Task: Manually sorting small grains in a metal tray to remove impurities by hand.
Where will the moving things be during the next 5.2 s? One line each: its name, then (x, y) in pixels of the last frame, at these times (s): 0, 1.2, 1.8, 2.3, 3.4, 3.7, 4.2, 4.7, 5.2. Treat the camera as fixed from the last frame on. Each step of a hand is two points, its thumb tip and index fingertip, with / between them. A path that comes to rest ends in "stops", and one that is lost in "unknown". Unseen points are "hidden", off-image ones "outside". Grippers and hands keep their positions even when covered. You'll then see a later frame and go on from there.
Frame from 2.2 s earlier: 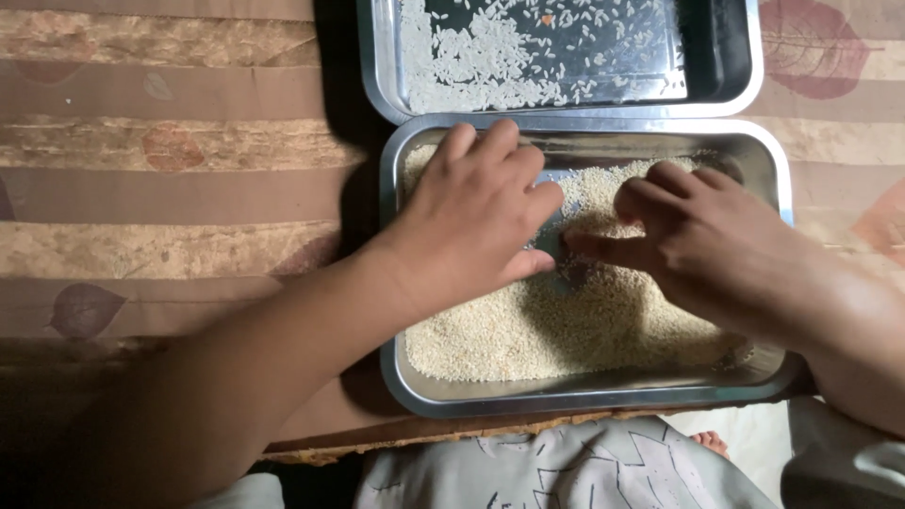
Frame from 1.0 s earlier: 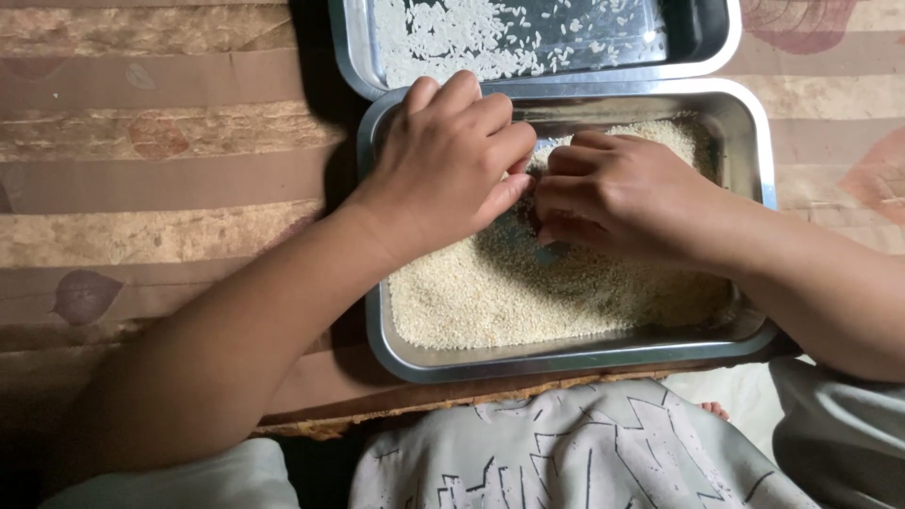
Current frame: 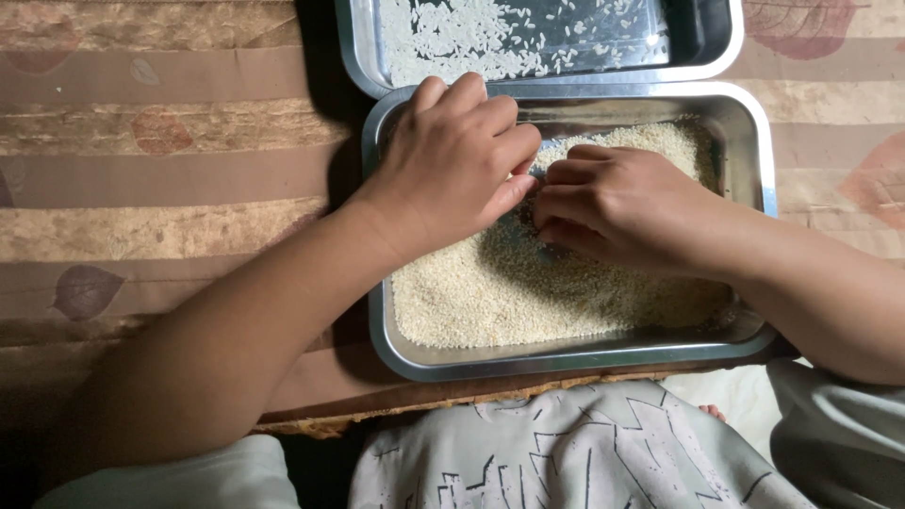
left hand: (531, 180)/(513, 157) (525, 175)/(513, 155) (530, 179)/(515, 153) (520, 175)/(512, 155) (484, 194)/(502, 169) (486, 208)/(485, 184) (491, 223)/(488, 190) (491, 216)/(487, 188) (476, 190)/(483, 182)
right hand: (539, 238)/(549, 227) (556, 228)/(526, 229) (568, 219)/(548, 239) (556, 222)/(528, 232) (608, 138)/(604, 123) (607, 169)/(613, 161) (583, 233)/(501, 234) (573, 212)/(506, 197) (561, 212)/(517, 226)

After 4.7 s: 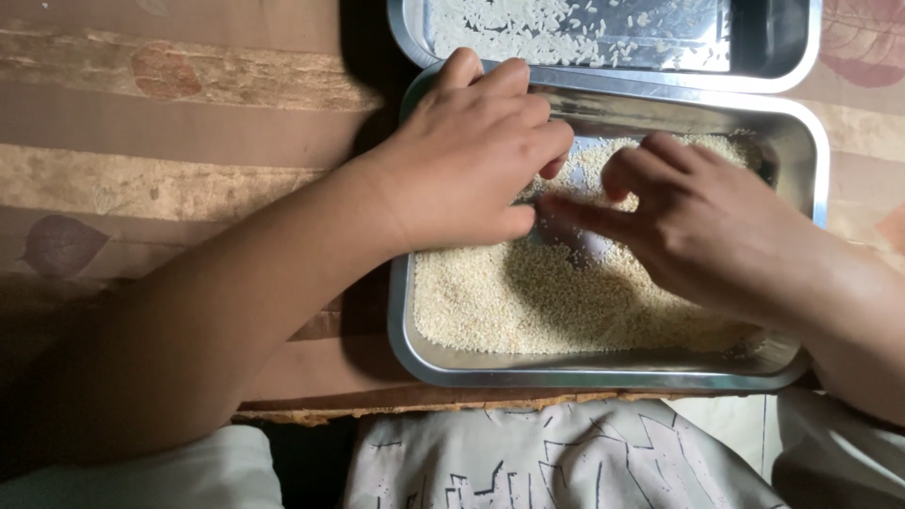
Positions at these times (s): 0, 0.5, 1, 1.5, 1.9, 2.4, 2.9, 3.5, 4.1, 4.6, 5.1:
pile of small pale yellow grains: (580, 276) (579, 276) (582, 275) (583, 276) (580, 275) (581, 276) (591, 273) (589, 273) (585, 274) (614, 279) (608, 273)
left hand: (530, 211)/(530, 181) (516, 181)/(526, 173) (517, 201)/(527, 178) (522, 194)/(524, 180) (513, 190)/(520, 179) (521, 183)/(526, 178) (545, 175)/(546, 166) (544, 174)/(542, 169) (533, 172)/(541, 162) (500, 184)/(524, 161) (562, 326)/(563, 180)
right hand: (616, 217)/(548, 192) (606, 216)/(556, 225) (652, 219)/(571, 228) (653, 212)/(573, 231) (593, 240)/(583, 237) (575, 233)/(585, 214) (589, 234)/(599, 213) (579, 226)/(588, 209) (573, 232)/(589, 214) (748, 76)/(711, 84) (622, 256)/(599, 169)

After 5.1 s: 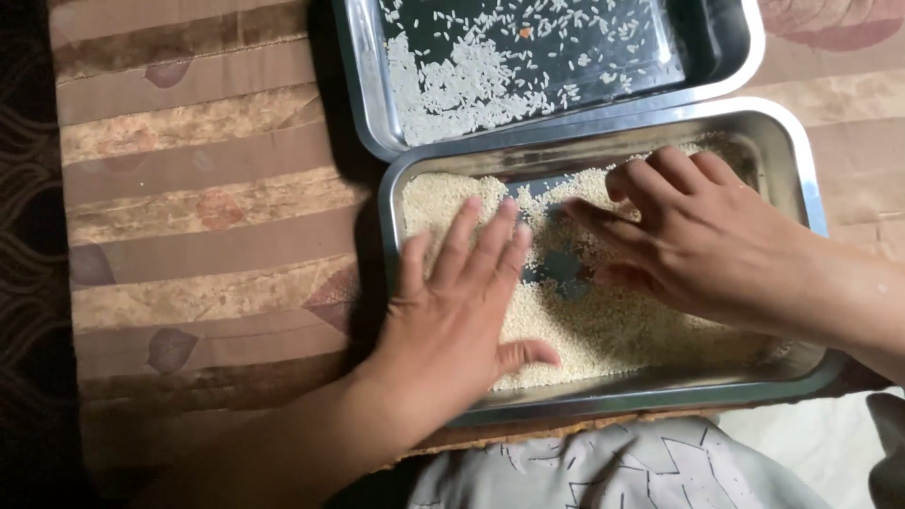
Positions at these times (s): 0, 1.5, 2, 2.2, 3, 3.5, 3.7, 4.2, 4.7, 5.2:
left hand: (559, 352)/(521, 224) (486, 229)/(490, 192) (493, 232)/(490, 195) (491, 232)/(491, 198) (477, 248)/(475, 208) (489, 239)/(498, 203) (481, 238)/(489, 212) (483, 238)/(493, 225) (473, 240)/(478, 224) (472, 243)/(474, 226)
right hand: (611, 274)/(567, 200) (528, 217)/(537, 218) (543, 215)/(549, 209) (536, 218)/(556, 214) (574, 132)/(559, 137) (577, 202)/(518, 191) (570, 206)/(521, 186) (564, 219)/(527, 207) (545, 219)/(523, 202) (537, 207)/(515, 187)

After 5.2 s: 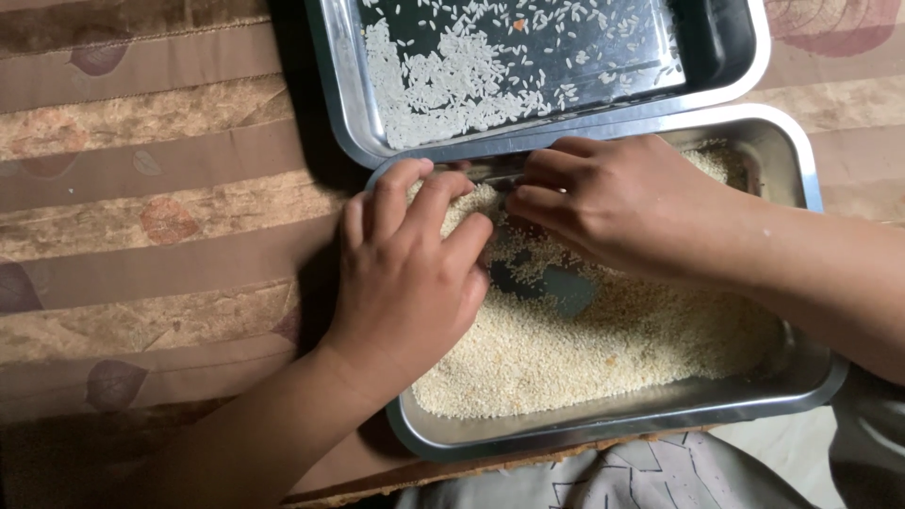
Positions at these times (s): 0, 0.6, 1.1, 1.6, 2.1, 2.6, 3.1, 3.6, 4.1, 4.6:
pile of small pale yellow grains: (585, 320) (588, 319) (592, 320) (597, 314) (581, 317) (555, 310) (557, 294) (552, 299) (548, 305) (547, 307)
left hand: (468, 261)/(471, 243) (464, 263)/(474, 242) (465, 272)/(471, 250) (481, 298)/(495, 256) (464, 304)/(463, 244) (547, 310)/(547, 289) (473, 272)/(486, 251) (495, 276)/(488, 227) (473, 272)/(476, 240) (470, 281)/(478, 244)
right hand: (536, 220)/(513, 198) (521, 226)/(523, 214) (497, 215)/(522, 207) (573, 220)/(565, 205) (508, 330)/(447, 255) (490, 335)/(490, 311) (690, 336)/(578, 281) (570, 296)/(530, 231) (559, 342)/(509, 233) (559, 341)/(492, 243)

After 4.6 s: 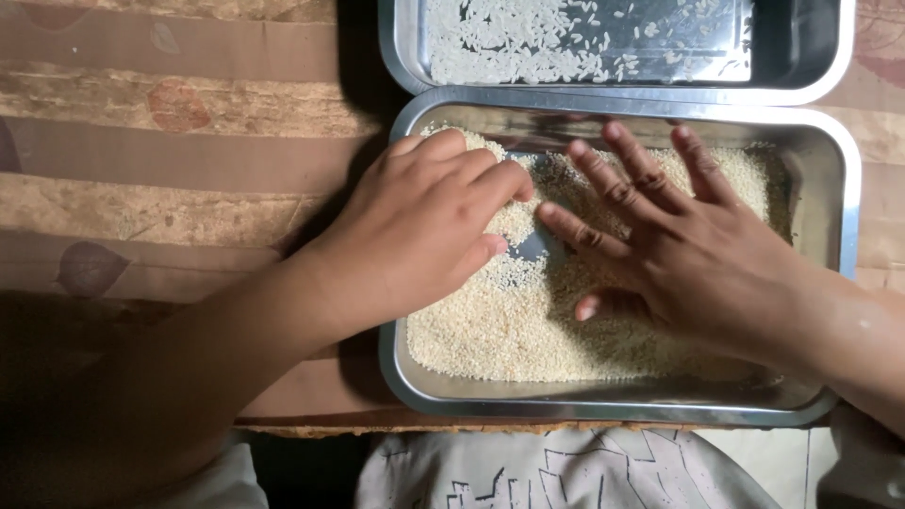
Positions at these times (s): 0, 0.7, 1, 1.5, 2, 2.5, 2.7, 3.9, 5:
pile of small pale yellow grains: (583, 283) (581, 291) (583, 291) (580, 294) (576, 294) (567, 299) (564, 301) (564, 300) (549, 295)
left hand: (499, 243)/(518, 205) (492, 169)/(507, 173) (492, 170)/(506, 177) (495, 175)/(506, 177) (494, 173)/(506, 178) (483, 169)/(497, 177) (535, 195)/(530, 184) (530, 75)/(526, 15) (520, 94)/(517, 93)
right hand: (582, 321)/(539, 205) (596, 222)/(532, 217) (599, 240)/(513, 218) (562, 247)/(556, 237) (539, 250)/(544, 237) (546, 224)/(552, 229) (572, 187)/(584, 182) (543, 239)/(482, 234) (492, 243)/(499, 234)

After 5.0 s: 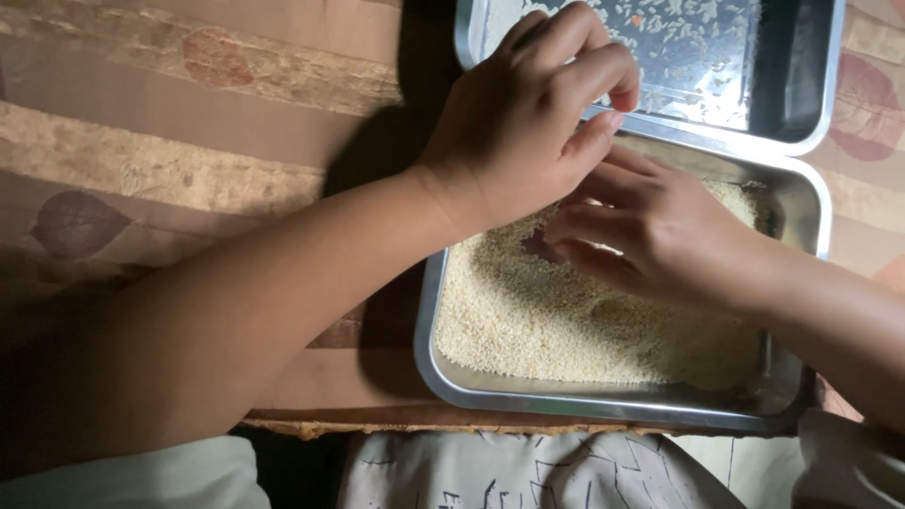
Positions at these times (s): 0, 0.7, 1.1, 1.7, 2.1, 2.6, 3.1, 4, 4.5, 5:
left hand: (603, 108)/(610, 105) (602, 105)/(617, 102) (550, 185)/(598, 145) (560, 165)/(594, 149) (554, 126)/(595, 130) (552, 130)/(585, 131) (539, 120)/(579, 135) (546, 210)/(594, 149) (544, 190)/(587, 154) (549, 155)/(584, 153)
right hand: (544, 245)/(553, 238) (642, 192)/(661, 205) (610, 235)/(568, 218) (602, 226)/(574, 220) (596, 223)/(553, 219) (574, 215)/(583, 210) (640, 154)/(636, 134) (605, 261)/(554, 231) (594, 249)/(561, 231) (599, 239)/(555, 212)

